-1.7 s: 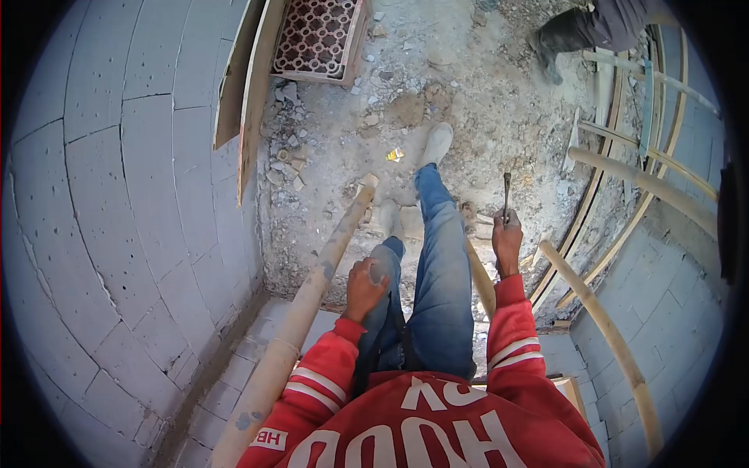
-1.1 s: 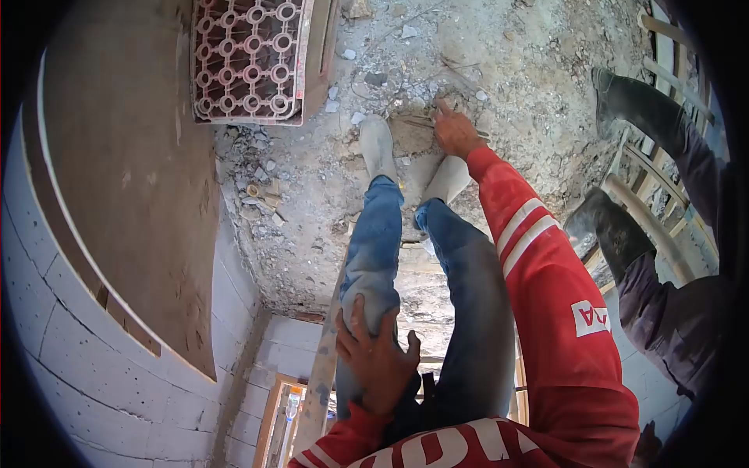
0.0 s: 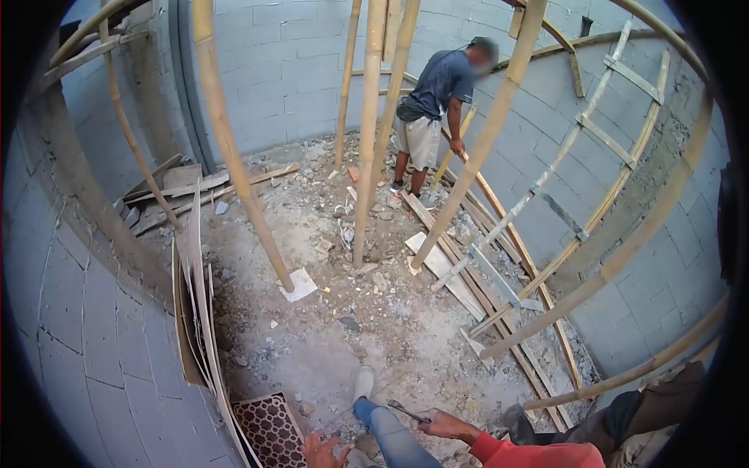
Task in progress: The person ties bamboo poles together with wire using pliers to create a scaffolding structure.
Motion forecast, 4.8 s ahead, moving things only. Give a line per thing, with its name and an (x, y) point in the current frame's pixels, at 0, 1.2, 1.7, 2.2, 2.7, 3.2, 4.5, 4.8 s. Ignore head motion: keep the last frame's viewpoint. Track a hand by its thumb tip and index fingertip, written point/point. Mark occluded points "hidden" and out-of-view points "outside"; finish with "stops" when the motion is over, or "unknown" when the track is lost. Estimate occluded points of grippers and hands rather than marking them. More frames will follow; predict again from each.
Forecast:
black metal pincer pliers: (410, 413) (379, 155) (482, 122) (507, 107) (527, 110) (503, 101) (564, 26) (579, 48)
thin tie wire: hidden (359, 156) (435, 111) (482, 97) (476, 100) (482, 97) (516, 12) (508, 24)
left hand: (353, 454)/(340, 441) (349, 162)/(347, 171) (414, 101)/(412, 109) (469, 83)/(467, 94) (447, 87)/(447, 94) (467, 91)/(470, 91) (495, 11)/(500, 20) (506, 22)/(510, 28)
right hand: (415, 427)/(415, 430) (377, 164)/(382, 153) (465, 123)/(469, 127) (493, 107)/(493, 113) (515, 108)/(512, 115) (491, 102)/(491, 108) (556, 21)/(554, 23) (571, 44)/(568, 45)

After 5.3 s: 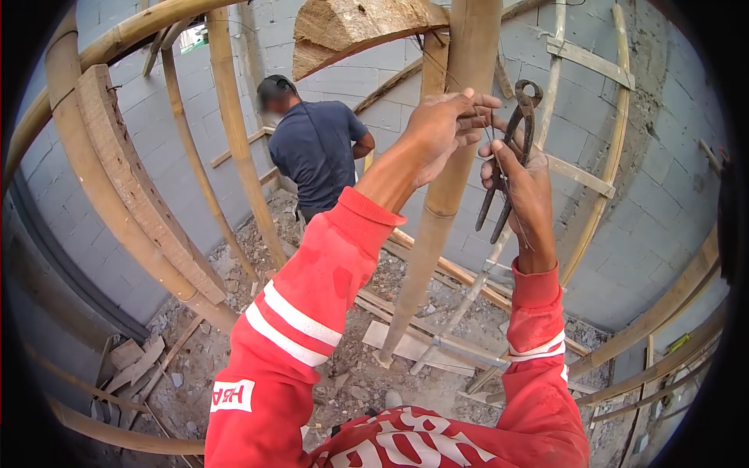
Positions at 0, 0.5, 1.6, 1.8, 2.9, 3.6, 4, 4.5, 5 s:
black metal pincer pliers: (515, 146) (561, 171) (519, 88) (551, 73) (512, 117) (506, 58) (525, 70) (522, 109) (530, 131)
thin tie wire: (462, 88) (471, 71) (472, 70) (480, 61) (452, 83) (428, 109) (420, 117) (455, 100) (465, 88)
left hand: (472, 89)/(494, 105) (494, 76)/(516, 89) (501, 78)/(495, 77) (487, 78)/(479, 84) (392, 31)/(396, 29) (395, 18)/(396, 21) (401, 30)/(404, 27) (462, 93)/(469, 100) (486, 158)/(485, 158)
right hand: (496, 139)/(490, 124) (563, 152)/(554, 147) (515, 102)/(524, 101) (527, 83)/(530, 91) (513, 129)/(515, 124) (490, 26)/(481, 35) (513, 42)/(495, 44) (499, 83)/(497, 87) (501, 125)/(500, 129)

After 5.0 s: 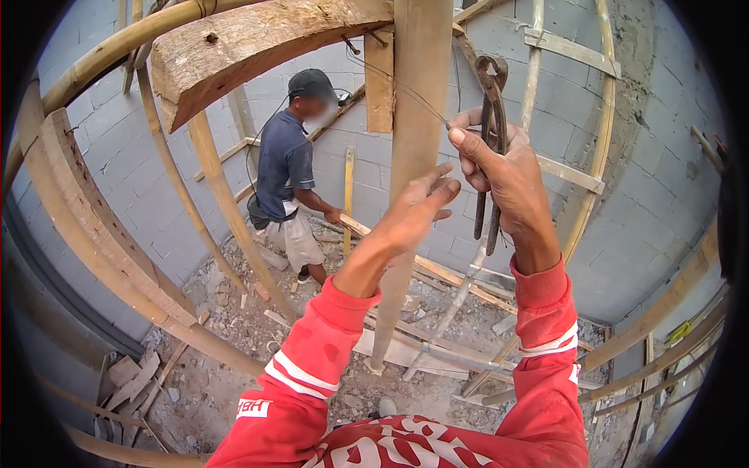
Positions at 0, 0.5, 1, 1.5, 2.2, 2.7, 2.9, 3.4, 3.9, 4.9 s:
black metal pincer pliers: (491, 135) (514, 128) (505, 60) (513, 95) (522, 134) (523, 141) (508, 114) (490, 85) (550, 124) (233, 438)
thin tie wire: (410, 91) (422, 99) (435, 59) (424, 58) (425, 76) (420, 93) (416, 97) (378, 153) (335, 210) (221, 450)
left hand: (446, 168)/(450, 165) (480, 86)/(490, 87) (439, 91)/(454, 104) (388, 113)/(393, 128) (433, 120)/(432, 112) (338, 58)/(344, 58) (342, 40)/(355, 40) (322, 39)/(323, 45) (312, 94)/(320, 99) (225, 465)/(229, 466)
right hand: (453, 130)/(456, 134) (484, 136)/(481, 137) (494, 65)/(505, 62) (510, 100)/(509, 87) (497, 121)/(498, 130) (507, 123)/(496, 138) (496, 85)/(478, 91) (470, 55)/(467, 62) (534, 74)/(522, 69) (235, 450)/(238, 449)

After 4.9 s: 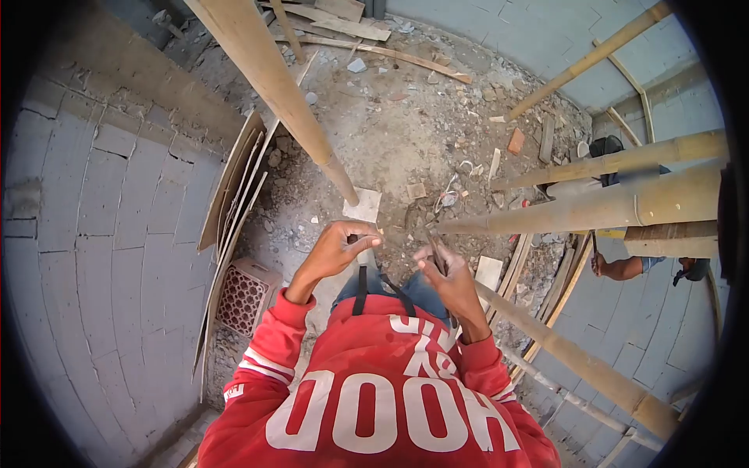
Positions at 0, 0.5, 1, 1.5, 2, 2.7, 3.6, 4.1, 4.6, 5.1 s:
black metal pincer pliers: (437, 254) (460, 189) (468, 122) (468, 116) (457, 94) (452, 201) hidden hidden hidden hidden
thin tie wire: (404, 234) (451, 145) (427, 112) hidden hidden hidden hidden hidden hidden hidden
thin tie wire: hidden hidden (388, 85) (403, 75) (439, 67) (462, 129) (478, 204) (437, 191) (474, 222) (515, 308)
left hand: (381, 248)/(379, 246) (416, 112)/(414, 108) (392, 98)/(387, 98) (398, 94)/(400, 92) (433, 110)/(437, 105) (442, 139)/(446, 146) (461, 229)/(464, 246) (422, 213)/(430, 227) (459, 234)/(463, 246) (497, 309)/(490, 320)
right hand: (420, 262)/(419, 260) (449, 158)/(451, 155) (462, 107)/(463, 107) (463, 103)/(464, 104) (453, 74)/(451, 76) (468, 192)/(474, 190) unknown

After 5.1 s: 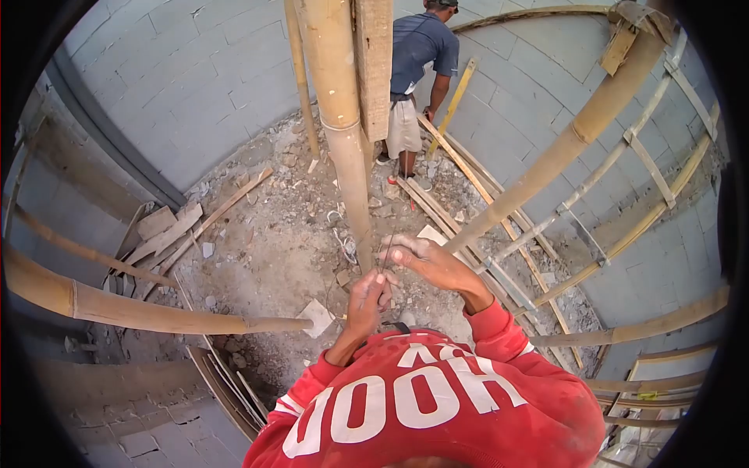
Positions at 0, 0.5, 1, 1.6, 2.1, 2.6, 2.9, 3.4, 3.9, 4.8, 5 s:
thin tie wire: (384, 260) (470, 253) (555, 254) (589, 227) (598, 188) hidden hidden (657, 27) (667, 50) (659, 65) (661, 64)
left hand: (379, 274)/(393, 282) (461, 234)/(467, 232) (563, 237)/(563, 232) (594, 208)/(587, 172) (595, 139)/(586, 126) (570, 20)/outside outside outside/(578, 6) (610, 34)/(616, 47) (650, 49)/(646, 53) (647, 48)/(645, 56)
right hand: (400, 241)/(387, 246) (461, 272)/(444, 289) (546, 266)/(519, 283) (577, 240)/(556, 259) (589, 220)/(589, 207) unknown

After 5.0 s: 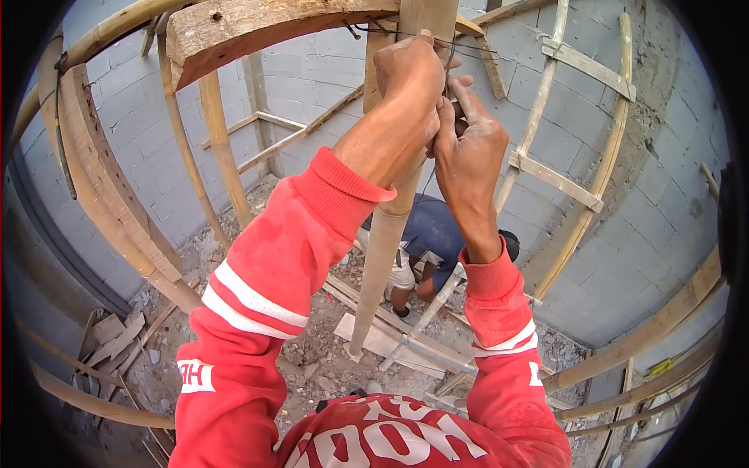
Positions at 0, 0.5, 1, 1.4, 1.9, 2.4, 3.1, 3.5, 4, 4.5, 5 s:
black metal pincer pliers: (61, 135) (61, 135) (61, 135) (61, 135) (61, 135) (61, 135) (61, 135) (60, 116) (61, 91) (188, 187) (449, 294)
left hand: (423, 38)/(439, 50) (425, 39)/(442, 53) (435, 62)/(441, 74) (431, 78)/(446, 79) (425, 113)/(440, 112) (428, 75)/(454, 93) (383, 276)/(368, 207) (64, 169)/(41, 161) (57, 91)/(62, 99) (185, 285)/(177, 286) (357, 254)/(347, 230)
right hand: (444, 96)/(451, 79) (466, 65)/(465, 54) (460, 57)/(455, 43) (462, 46)/(460, 35) (465, 52)/(462, 41) (452, 55)/(458, 39) (465, 41)/(451, 61) (458, 104)/(448, 126) (314, 296)/(316, 302) (271, 338)/(324, 224) (446, 296)/(436, 287)

